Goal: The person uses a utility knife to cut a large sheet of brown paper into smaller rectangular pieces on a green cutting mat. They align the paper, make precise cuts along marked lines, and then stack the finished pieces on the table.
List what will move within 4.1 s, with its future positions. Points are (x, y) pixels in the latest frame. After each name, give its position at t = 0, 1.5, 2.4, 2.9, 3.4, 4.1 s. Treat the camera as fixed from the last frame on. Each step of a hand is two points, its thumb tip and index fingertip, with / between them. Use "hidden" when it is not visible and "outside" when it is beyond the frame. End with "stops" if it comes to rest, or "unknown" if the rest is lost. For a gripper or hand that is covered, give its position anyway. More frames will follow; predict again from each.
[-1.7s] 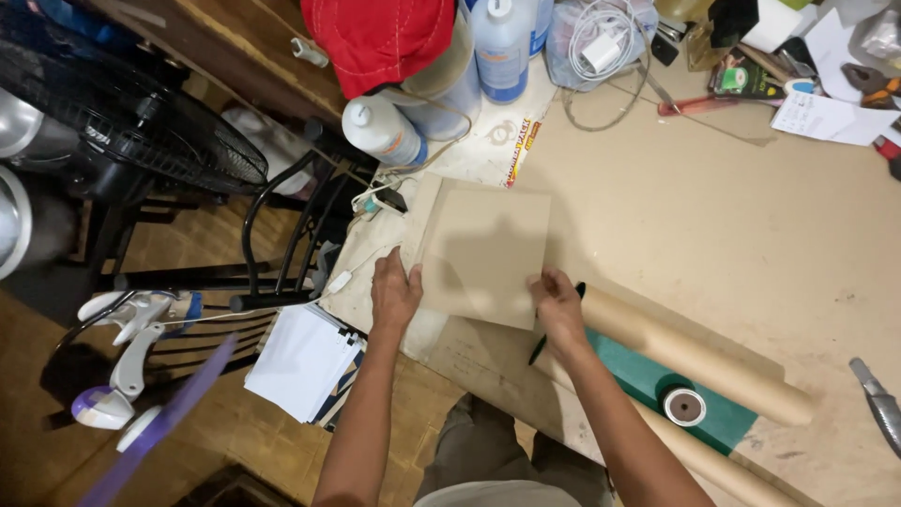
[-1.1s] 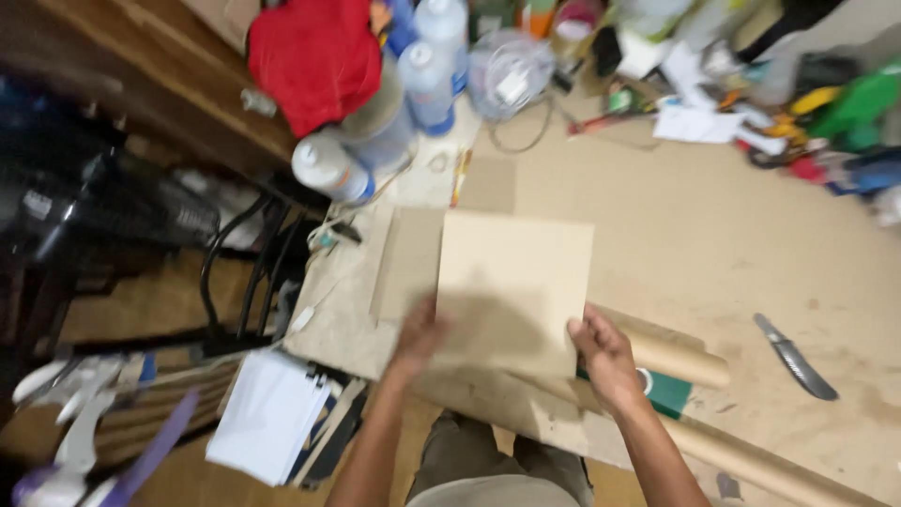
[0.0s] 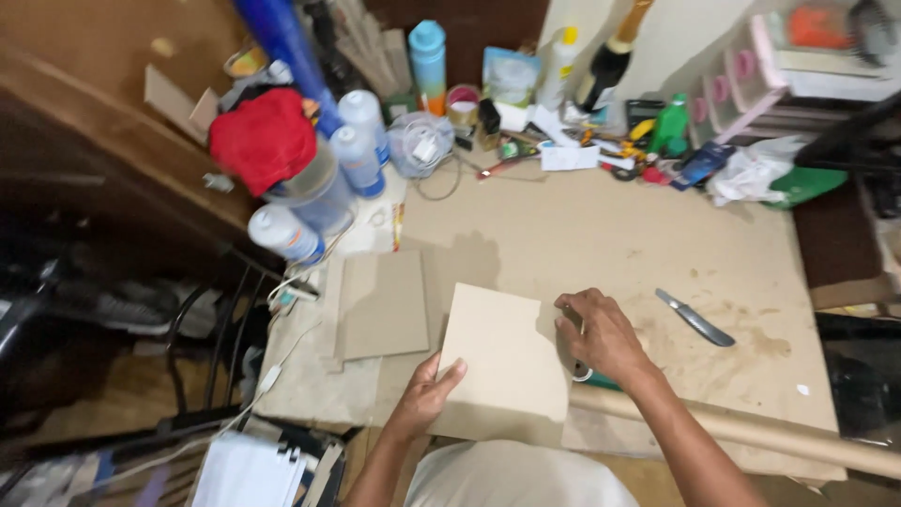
square cardboard sheet: (504, 363) (529, 338) (585, 328) (589, 338) (741, 448) (572, 275)
rolled green sheet with brown backing: (597, 377) (597, 377) (597, 377) (597, 377) (547, 352) (577, 303)
left hand: (464, 361)/(473, 348) (462, 339)/(458, 331) (466, 335)/(459, 327) (535, 316)/(537, 309) (526, 357)/(533, 348) (545, 255)/(534, 231)
right hand: (563, 321)/(560, 306) (587, 360)/(600, 336) (649, 352)/(661, 334) (636, 287)/(667, 265) (791, 451)/(796, 454) (617, 254)/(620, 261)

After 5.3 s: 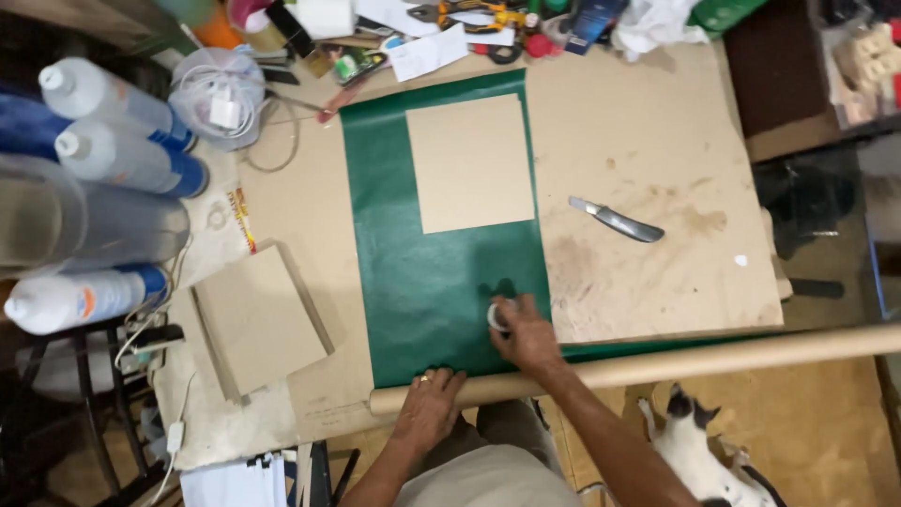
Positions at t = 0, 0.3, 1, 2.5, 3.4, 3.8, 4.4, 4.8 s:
square cardboard sheet: (470, 163) (470, 163) (470, 163) (478, 165) (481, 147) (499, 274) stops
rolled green sheet with brown backing: (448, 246) (448, 243) (461, 223) stops
small round metal weight with brown center: (503, 317) (654, 294) (682, 281) stops
left hand: (457, 403)/(465, 373) (458, 411)/(460, 370) (439, 257)/(417, 233) (450, 223)/(424, 211) (436, 208)/(425, 185) (457, 322)/(449, 309) (449, 309)/(447, 307) (452, 212)/(448, 190)
right hand: (497, 332)/(498, 303) (629, 307)/(650, 275) (527, 229)/(542, 202) (535, 197)/(538, 175) (540, 174)/(541, 153) (558, 279)/(560, 273) (564, 269)/(568, 268) (540, 190)/(530, 176)

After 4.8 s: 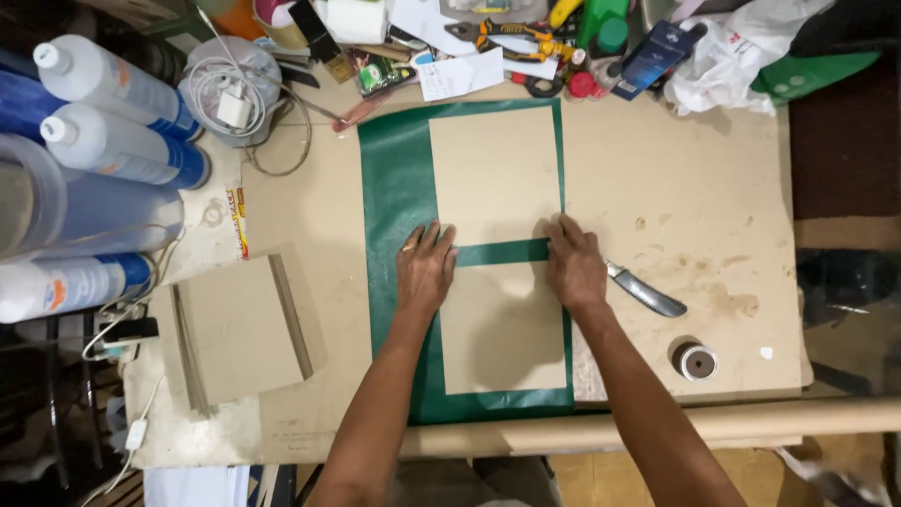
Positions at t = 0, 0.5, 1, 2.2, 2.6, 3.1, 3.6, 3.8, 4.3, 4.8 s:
left hand: (455, 250)/(455, 227) (449, 238)/(447, 219) (443, 309)/(433, 285) (448, 402)/(436, 356) (436, 402)/(422, 354) (192, 374)/(168, 366) (191, 374)/(168, 366) (188, 381)/(164, 372) (173, 385)/(168, 378) (191, 375)/(169, 373)
right hand: (554, 243)/(546, 226) (548, 232)/(547, 222) (566, 305)/(572, 298) (558, 364)/(564, 358) (563, 363)/(568, 356) (503, 382)/(505, 372) (489, 399)/(491, 388) (492, 404)/(495, 391) (496, 400)/(497, 388) (491, 398)/(491, 385)

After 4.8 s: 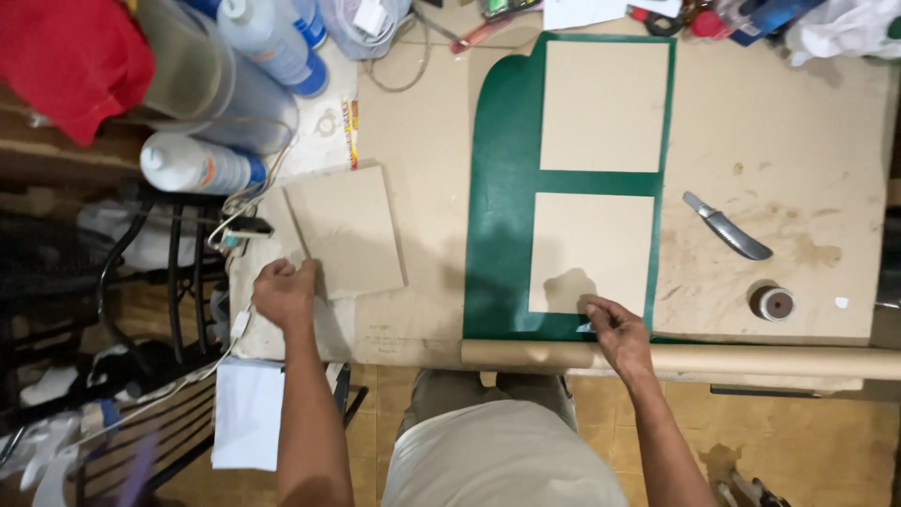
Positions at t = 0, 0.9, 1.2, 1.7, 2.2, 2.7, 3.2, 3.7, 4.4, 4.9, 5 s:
narrow cardboard strip: (289, 246) (595, 186) (597, 179) (609, 175) (603, 179) stops
left hand: (305, 267)/(285, 264) (560, 196)/(572, 170) (532, 193)/(531, 176) (536, 198)/(553, 178) (528, 203)/(546, 183) (526, 205)/(546, 183) (531, 195)/(547, 176) (551, 160)/(550, 154) (548, 172)/(543, 158) (537, 303)/(534, 289) (540, 300)/(538, 289)
right hand: (589, 310)/(588, 299) (653, 259)/(650, 248) (673, 205)/(671, 198) (670, 184)/(669, 177) (667, 186)/(667, 177) (668, 185)/(668, 176) (671, 183)/(670, 175) (668, 158)/(671, 150) (674, 166)/(675, 157) (655, 293)/(656, 289) (650, 292)/(652, 287)

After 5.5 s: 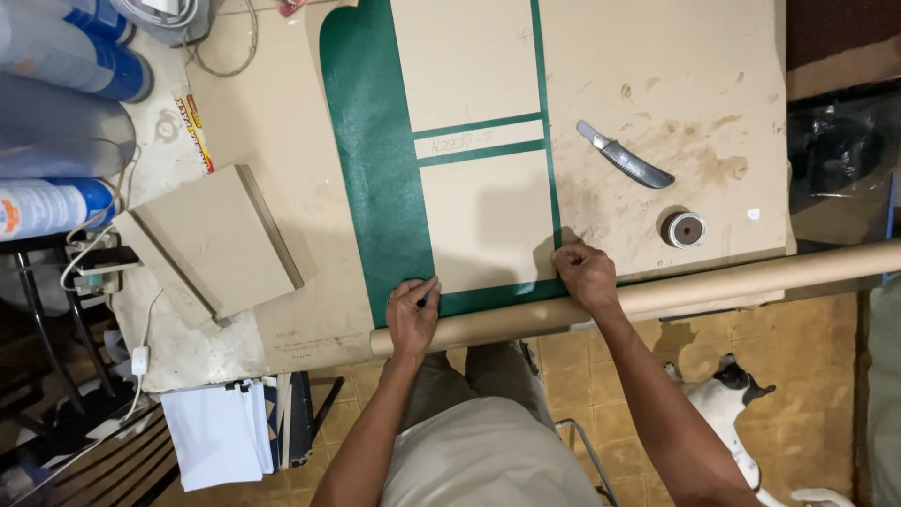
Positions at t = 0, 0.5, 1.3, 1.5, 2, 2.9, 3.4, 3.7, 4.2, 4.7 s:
gray utility knife: (626, 158) (626, 158) (624, 158) (621, 153) (616, 215) (554, 346) (494, 309) (526, 275) (484, 223) (398, 61)
left hand: (435, 285)/(434, 274) (436, 287)/(435, 277) (457, 332)/(443, 303) (428, 353)/(429, 319) (420, 359)/(408, 320) (417, 364)/(396, 327) (410, 365)/(389, 328) (420, 369)/(398, 318) (384, 181)/(381, 152) (354, 33)/outside
right hand: (557, 256)/(557, 252) (557, 255)/(559, 253) (631, 195)/(632, 180) (629, 187)/(629, 146) (622, 253)/(604, 235) (553, 367)/(544, 348) (492, 326)/(488, 305) (525, 300)/(520, 271) (477, 246)/(482, 214) (383, 78)/(397, 41)

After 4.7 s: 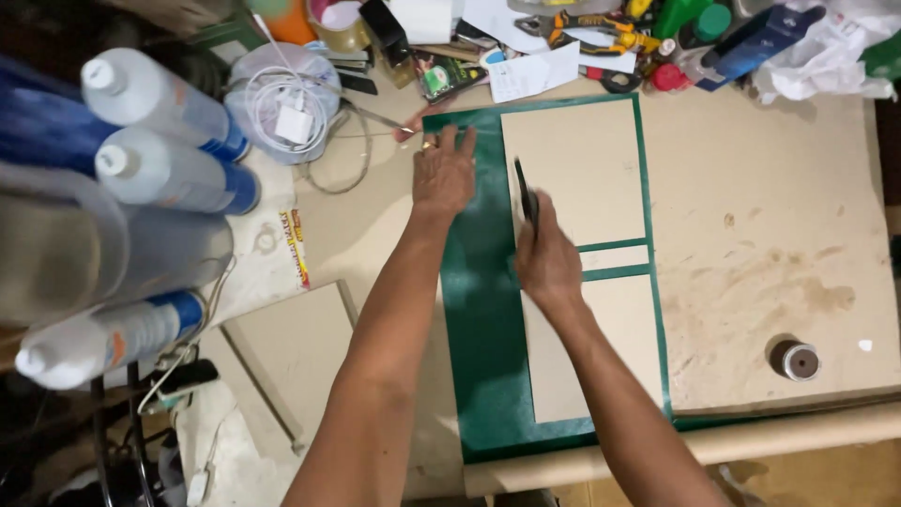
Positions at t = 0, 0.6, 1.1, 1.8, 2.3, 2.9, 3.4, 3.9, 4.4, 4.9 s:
gray utility knife: (528, 201) (520, 192) (499, 143) (491, 142) (493, 141) (489, 143) (492, 149) (496, 164) (506, 212) (512, 265)
left hand: (469, 163)/(472, 131) (470, 146)/(476, 111) (468, 139)/(477, 113) (466, 141)/(475, 108) (466, 142)/(478, 107) (468, 138)/(479, 105) (468, 143)/(477, 108) (463, 142)/(477, 108) (465, 139)/(479, 106) (460, 148)/(479, 107)
right hand: (527, 225)/(541, 190) (517, 212)/(530, 184) (498, 160)/(506, 129) (494, 159)/(500, 127) (494, 158)/(500, 128) (492, 164)/(496, 129) (498, 178)/(500, 144) (500, 185)/(506, 154) (506, 240)/(513, 206) (511, 293)/(515, 258)

